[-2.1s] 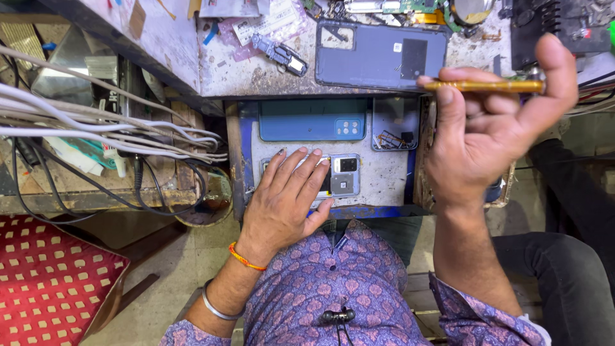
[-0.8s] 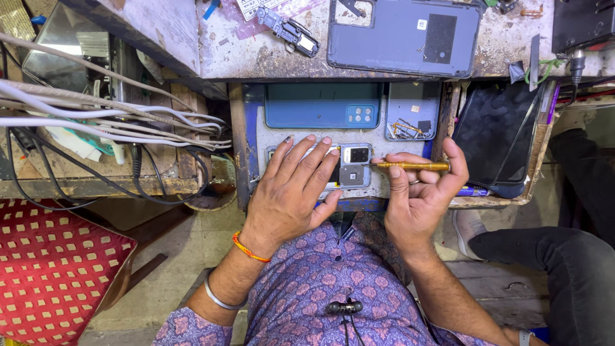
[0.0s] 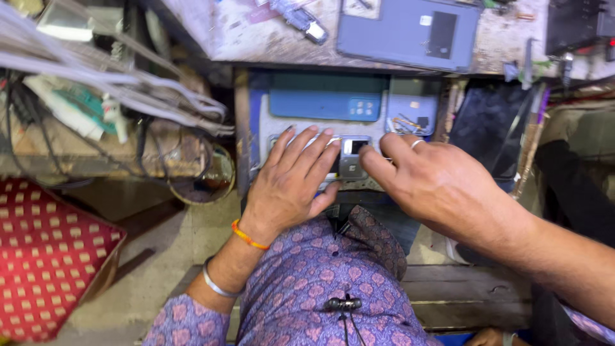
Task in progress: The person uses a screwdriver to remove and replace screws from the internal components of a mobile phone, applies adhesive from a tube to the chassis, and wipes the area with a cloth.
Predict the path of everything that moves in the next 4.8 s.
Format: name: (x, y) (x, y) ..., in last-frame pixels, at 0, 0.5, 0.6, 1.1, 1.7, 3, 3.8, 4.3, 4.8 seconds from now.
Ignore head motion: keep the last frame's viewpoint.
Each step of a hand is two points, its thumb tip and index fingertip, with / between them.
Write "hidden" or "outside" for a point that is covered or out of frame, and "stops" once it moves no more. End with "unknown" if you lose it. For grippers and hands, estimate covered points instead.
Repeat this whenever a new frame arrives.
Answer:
gold precision screwdriver: (386, 158) (373, 158) (370, 159) hidden hidden (574, 139) (538, 123) (558, 44) (508, 59)
right hand: (388, 177)/(395, 166) (389, 181)/(396, 171) (382, 173)/(400, 166) (374, 170)/(398, 169) (374, 168)/(400, 172) (549, 137)/(550, 135) (522, 130)/(532, 116) (568, 54)/(602, 34) (489, 59)/(559, 36)

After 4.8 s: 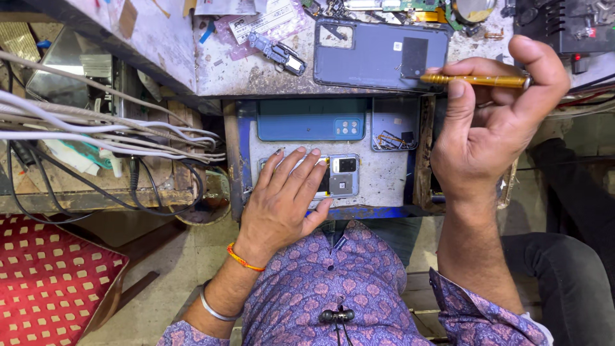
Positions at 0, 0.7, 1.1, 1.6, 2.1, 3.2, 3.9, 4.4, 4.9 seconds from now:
gold precision screwdriver: (473, 81) (484, 91) (422, 160) (402, 162) (398, 161) (396, 162) (377, 160) (363, 159) hidden
right hand: (456, 80)/(514, 60) (462, 92)/(521, 76) (418, 156)/(450, 143) (396, 165)/(419, 146) (394, 163)/(414, 147) (391, 164)/(411, 148) (378, 178)/(380, 164) (380, 175)/(388, 170) (361, 169)/(392, 174)

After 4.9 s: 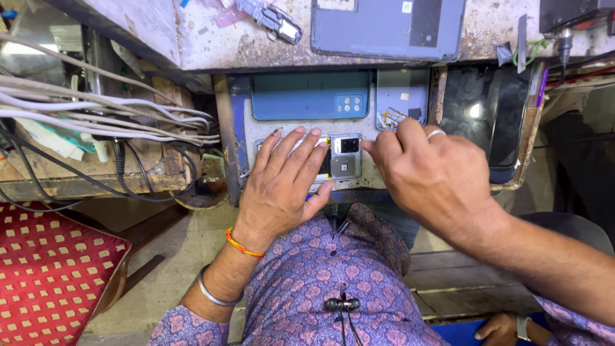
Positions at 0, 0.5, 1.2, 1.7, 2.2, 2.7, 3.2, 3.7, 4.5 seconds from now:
gold precision screwdriver: hidden hidden (509, 44) (487, 39) (468, 123) (403, 160) (398, 159) (397, 159) hidden
right hand: (367, 152)/(400, 158) (384, 169)/(386, 158) (493, 41)/(540, 42) (477, 32)/(521, 32) (459, 114)/(496, 111) (401, 163)/(422, 157) (396, 162)/(413, 156) (394, 161)/(412, 155) (385, 172)/(397, 159)

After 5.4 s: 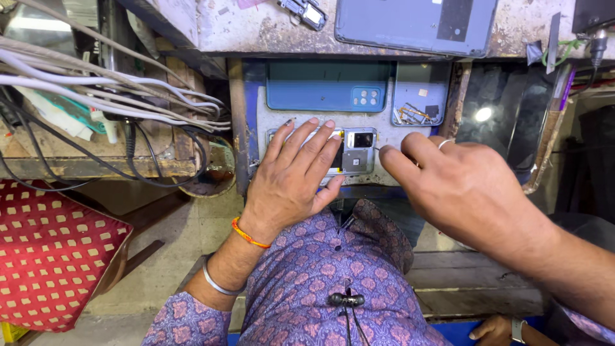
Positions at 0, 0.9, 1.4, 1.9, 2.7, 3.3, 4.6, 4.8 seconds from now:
gold precision screwdriver: hidden (500, 73) (516, 70) (474, 146) (412, 186) (393, 177) (375, 172) (375, 173)
right hand: (409, 167)/(412, 155) (491, 61)/(525, 71) (507, 63)/(544, 72) (475, 135)/(506, 142) (405, 186)/(422, 182) (400, 181)/(414, 175) (389, 191)/(404, 181) (400, 199)/(391, 184)

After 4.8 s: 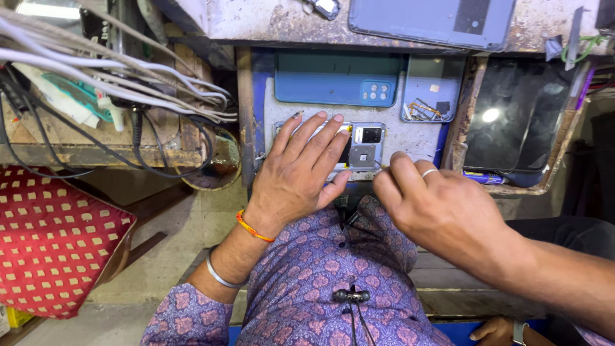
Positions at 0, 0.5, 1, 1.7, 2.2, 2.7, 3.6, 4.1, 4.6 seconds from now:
gold precision screwdriver: (383, 167) (523, 121) (527, 67) (534, 70) (411, 180) (409, 184) (410, 184) (387, 180) (379, 177)
right hand: (408, 194)/(400, 179) (483, 144)/(503, 137) (526, 64)/(571, 74) (530, 66)/(569, 83) (430, 189)/(453, 188) (415, 189)/(433, 190) (414, 189)/(433, 192) (390, 202)/(395, 189) (407, 206)/(408, 189)

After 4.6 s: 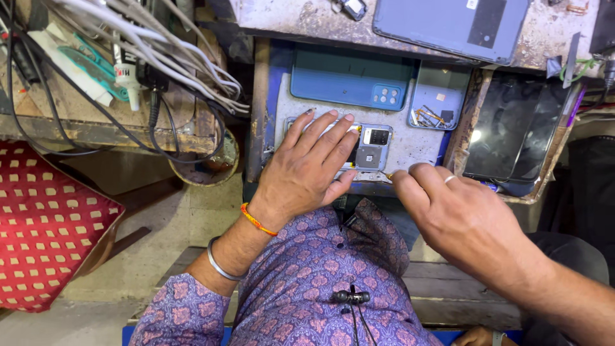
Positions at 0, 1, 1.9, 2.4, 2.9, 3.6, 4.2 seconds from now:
gold precision screwdriver: (388, 176) (384, 174) (388, 178) (389, 177) (395, 180) (393, 181) (403, 183)
right hand: (413, 204)/(416, 189) (412, 205)/(400, 179) (395, 199)/(401, 184) (406, 198)/(406, 181) (396, 196)/(420, 195) (393, 197)/(417, 200) (410, 201)/(418, 188)

